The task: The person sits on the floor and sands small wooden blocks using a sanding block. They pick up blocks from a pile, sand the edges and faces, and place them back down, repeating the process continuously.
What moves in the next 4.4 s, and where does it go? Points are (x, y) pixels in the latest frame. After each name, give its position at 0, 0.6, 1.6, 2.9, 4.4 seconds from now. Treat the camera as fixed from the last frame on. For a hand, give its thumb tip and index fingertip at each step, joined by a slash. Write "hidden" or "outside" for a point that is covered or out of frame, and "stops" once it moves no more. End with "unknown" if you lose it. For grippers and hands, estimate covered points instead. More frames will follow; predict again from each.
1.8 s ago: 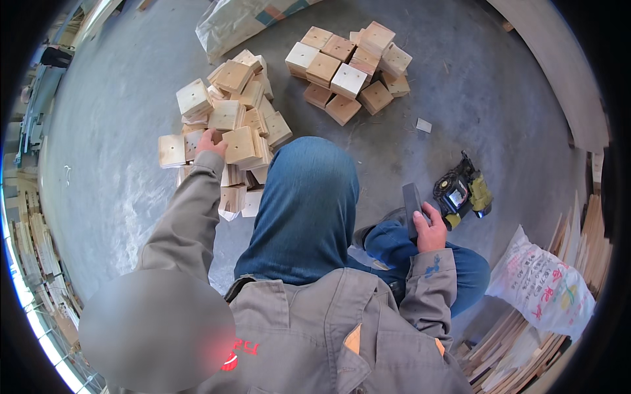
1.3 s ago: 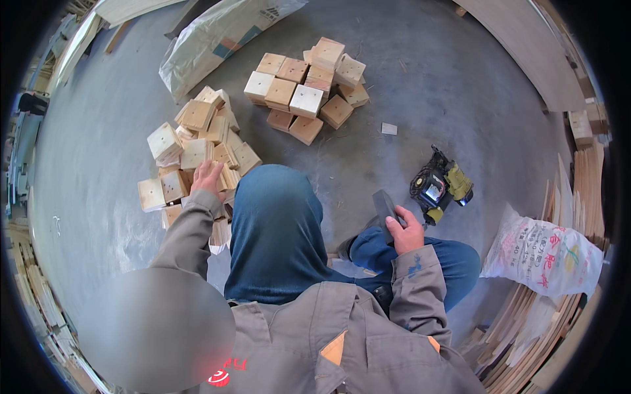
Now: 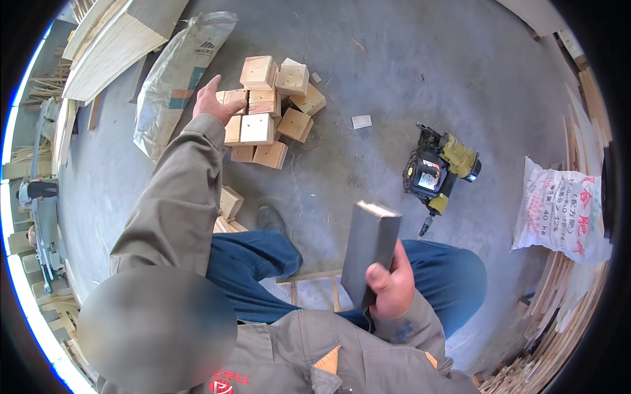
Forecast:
dark sanding block: (370, 252) (374, 233) (377, 253) (351, 260) (323, 268)
layered wooden block with reddish grain: (258, 74) (259, 72) (301, 234) (305, 236) (302, 230)
left hand: (239, 102)/(215, 77) (262, 82)/(237, 63) (275, 248)/(292, 225) (275, 243)/(305, 222) (276, 230)/(304, 216)
right hand: (372, 273)/(369, 229) (365, 249)/(374, 223) (372, 259)/(391, 222) (346, 271)/(364, 231) (321, 285)/(340, 253)

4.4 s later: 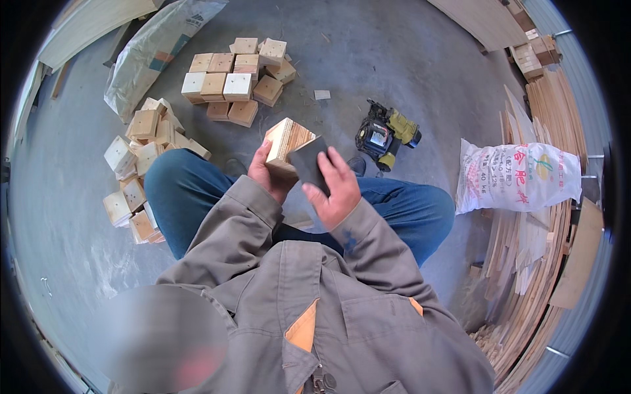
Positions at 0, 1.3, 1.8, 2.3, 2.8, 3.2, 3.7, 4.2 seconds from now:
dark sanding block: (312, 167) (346, 144) (317, 144) (307, 156) (306, 160) (320, 159) (358, 148) (342, 153)
layered wooden block with reddish grain: (288, 146) (296, 149) (291, 154) (289, 149) (291, 147) (294, 152) (312, 164) (302, 157)
left hand: (268, 141)/(288, 137) (273, 142)/(292, 140) (278, 144)/(297, 145) (277, 145)/(297, 144) (278, 143)/(300, 143) (280, 144)/(300, 143) (294, 148)/(309, 148) (285, 145)/(294, 140)
right hand: (310, 185)/(326, 151) (332, 158)/(350, 134) (313, 165)/(325, 136) (307, 176)/(318, 144) (305, 183)/(317, 150) (317, 181)/(331, 150) (352, 147)/(364, 137) (348, 152)/(346, 137)

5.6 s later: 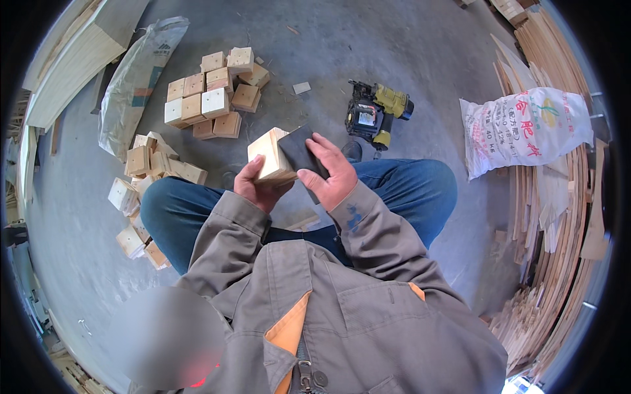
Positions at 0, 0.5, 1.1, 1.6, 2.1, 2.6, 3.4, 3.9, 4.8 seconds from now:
dark sanding block: (302, 158) (298, 153) (309, 141) (302, 140) (283, 161) (339, 139) (298, 162) (301, 162) (304, 163)
layered wooden block with reddish grain: (272, 157) (270, 153) (277, 158) (274, 158) (263, 153) (290, 162) (260, 160) (262, 159) (269, 160)
left hand: (259, 156)/(274, 150) (250, 153)/(269, 149) (257, 155)/(276, 148) (252, 154)/(272, 147) (249, 152)/(268, 145) (279, 167)/(281, 143) (236, 148)/(254, 144) (246, 149)/(260, 146) (256, 152)/(267, 150)
right hand: (304, 172)/(313, 140) (298, 171)/(307, 139) (300, 155)/(312, 127) (299, 162)/(308, 132) (289, 185)/(291, 150) (337, 137)/(345, 124) (301, 165)/(302, 146) (307, 164)/(309, 145) (306, 161)/(311, 145)

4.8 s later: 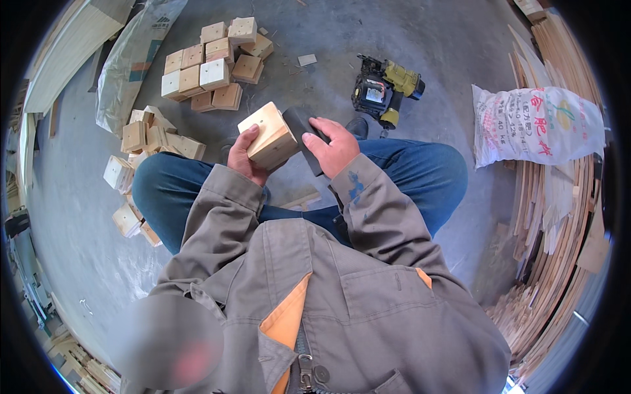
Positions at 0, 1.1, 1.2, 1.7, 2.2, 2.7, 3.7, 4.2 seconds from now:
dark sanding block: (306, 139) (317, 122) (317, 122) (326, 120) (331, 117) (341, 112) (337, 129) (336, 133)
layered wooden block with reddish grain: (268, 135) (289, 150) (288, 151) (280, 140) (241, 122) (120, 195) (222, 188) (221, 156)
left hand: (254, 126)/(266, 123) (287, 163)/(270, 113) (286, 164)/(268, 113) (279, 158)/(256, 105) (232, 135)/(213, 100) (116, 208)/(114, 188) (218, 188)/(214, 189) (216, 156)/(211, 163)
right hand: (308, 137)/(314, 120) (323, 124)/(325, 107) (323, 127)/(324, 110) (329, 127)/(336, 106) (332, 123)/(341, 101) (346, 112)/(351, 100) (338, 126)/(344, 116) (335, 133)/(343, 123)

